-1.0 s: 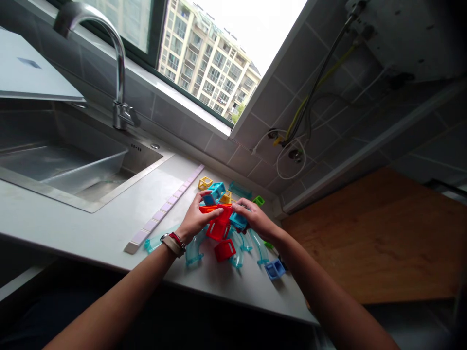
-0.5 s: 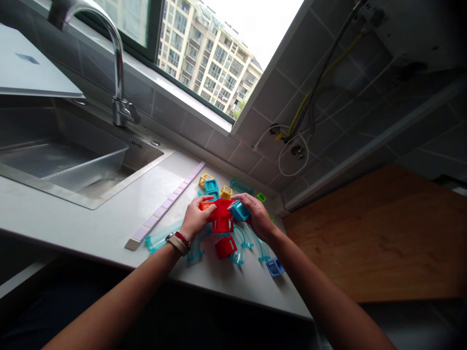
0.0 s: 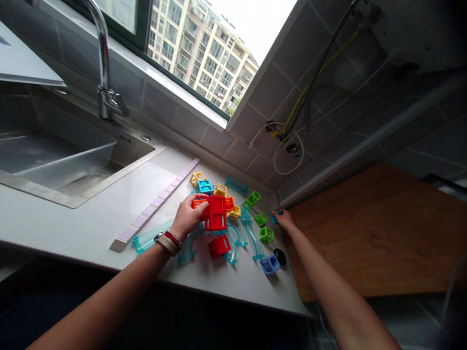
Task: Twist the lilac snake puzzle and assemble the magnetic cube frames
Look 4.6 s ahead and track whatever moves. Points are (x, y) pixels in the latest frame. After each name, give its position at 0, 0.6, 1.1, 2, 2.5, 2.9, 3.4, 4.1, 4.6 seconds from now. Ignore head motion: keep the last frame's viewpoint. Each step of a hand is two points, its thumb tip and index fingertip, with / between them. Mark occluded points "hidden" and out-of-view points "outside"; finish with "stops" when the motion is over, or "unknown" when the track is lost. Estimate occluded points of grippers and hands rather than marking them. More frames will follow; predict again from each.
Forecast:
teal cube frame: (209, 190) (209, 190) (222, 181) (272, 188) (265, 200) hidden hidden hidden (264, 195)
teal cube frame: (204, 185) (204, 185) (212, 173) (241, 196) stops
green cube frame: (255, 196) (255, 196) (255, 196) (255, 196) (255, 196) (255, 196) (253, 200) (263, 200) (280, 227)
right hand: (271, 207)/(274, 206) (210, 182)/(215, 179) (213, 175)/(222, 181) (268, 182)/(271, 180) (261, 192)/(263, 189) (253, 201)/(258, 189) (249, 206)/(254, 199) (261, 191)/(258, 198) (278, 226)/(279, 226)

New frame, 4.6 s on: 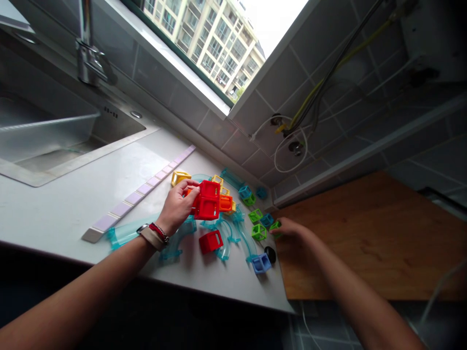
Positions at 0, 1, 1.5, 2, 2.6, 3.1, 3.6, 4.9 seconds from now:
red cube frame: (209, 191) (225, 196) (258, 170) (265, 201) hidden hidden hidden (263, 197)
red cube frame: (207, 209) (212, 211) (213, 196) (214, 196) (213, 193) (241, 197) (262, 209) (262, 210)
orange cube frame: (226, 203) (227, 211) (225, 210) (226, 209) (224, 204) (225, 209) (226, 205) (268, 228)
orange cube frame: hidden hidden (210, 207) (212, 205) (212, 205) (211, 205) (213, 202) (234, 217)
orange cube frame: (192, 194) (197, 201) (196, 200) (197, 198) (197, 198) (199, 200) (199, 199) (213, 209)
left hand: (203, 188)/(200, 188) (215, 199)/(211, 199) (214, 196)/(210, 197) (214, 194)/(210, 197) (214, 195)/(210, 195) (215, 199)/(210, 196) (214, 200)/(208, 195) (230, 214)/(225, 201)
right hand: (271, 224)/(273, 225) (221, 209)/(225, 198) (252, 168)/(256, 173) (267, 188)/(270, 186) (211, 214)/(204, 181) (245, 193)/(243, 190) (254, 207)/(253, 200) (255, 231)/(255, 214)

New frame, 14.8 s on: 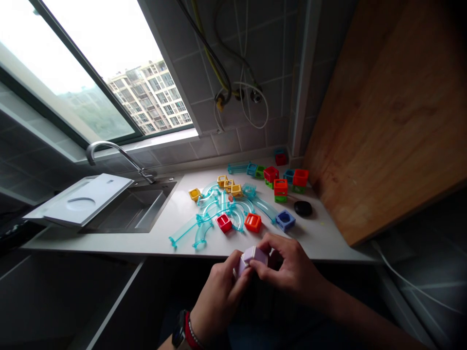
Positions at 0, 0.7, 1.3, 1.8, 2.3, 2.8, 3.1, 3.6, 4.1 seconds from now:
lilac snake puzzle: (250, 262) (243, 274) (244, 279) (242, 269) (248, 270) (257, 262) (241, 261) (246, 257) (241, 269)
left hand: (252, 269)/(246, 277) (247, 271)/(254, 276) (251, 273)/(258, 286) (253, 276)/(253, 264) (255, 277)/(257, 264) (253, 262)/(257, 276) (245, 255)/(250, 253) (247, 259)/(251, 255) (244, 259)/(253, 271)
right hand: (253, 263)/(259, 262) (255, 265)/(257, 261) (255, 271)/(259, 267) (250, 274)/(264, 271) (253, 257)/(269, 259) (252, 258)/(264, 262) (251, 263)/(255, 259) (253, 264)/(254, 264) (252, 271)/(256, 260)

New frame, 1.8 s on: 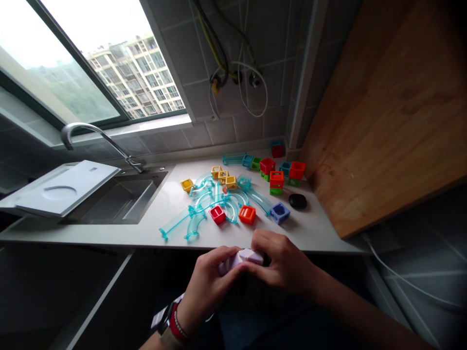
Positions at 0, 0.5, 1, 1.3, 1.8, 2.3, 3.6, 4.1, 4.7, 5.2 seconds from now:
lilac snake puzzle: (235, 262) (242, 263) (250, 255) (234, 254) (239, 250) (234, 263) (239, 249) (235, 240) (230, 257) (228, 263)
left hand: (246, 268)/(247, 256) (248, 270)/(250, 257) (247, 255)/(250, 269) (238, 248)/(244, 245) (240, 252)/(244, 248) (238, 253)/(247, 264) (242, 260)/(244, 246) (236, 251)/(237, 258) (234, 256)/(243, 266) (229, 252)/(244, 264)
right hand: (243, 267)/(258, 264) (247, 251)/(264, 252) (246, 251)/(258, 255) (245, 257)/(249, 252) (247, 258)/(248, 258) (246, 265)/(250, 253) (245, 255)/(243, 239) (250, 254)/(247, 238) (258, 260)/(250, 235) (249, 262)/(246, 244)

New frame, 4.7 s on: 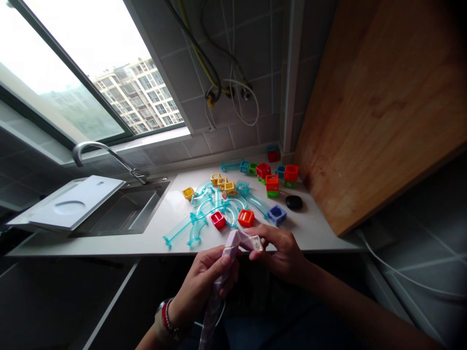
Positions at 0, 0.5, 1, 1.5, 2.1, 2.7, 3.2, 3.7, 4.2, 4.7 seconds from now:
lilac snake puzzle: (228, 257) (227, 263) (230, 259) (240, 256) (242, 250) (232, 248) (231, 245) (227, 260) (229, 258) (231, 277)
left hand: (231, 255)/(240, 265) (226, 253)/(241, 264) (232, 250)/(231, 230) (241, 250)/(241, 228) (241, 269)/(230, 240) (234, 258)/(221, 228) (227, 244)/(226, 228) (226, 276)/(227, 240) (230, 264)/(227, 235) (241, 337)/(234, 261)
right hand: (252, 257)/(246, 235) (245, 260)/(243, 244) (242, 262)/(253, 251) (249, 252)/(245, 241) (254, 258)/(246, 230) (247, 255)/(241, 240) (238, 272)/(233, 264) (243, 277)/(233, 276) (244, 268)/(237, 265) (252, 278)/(255, 292)

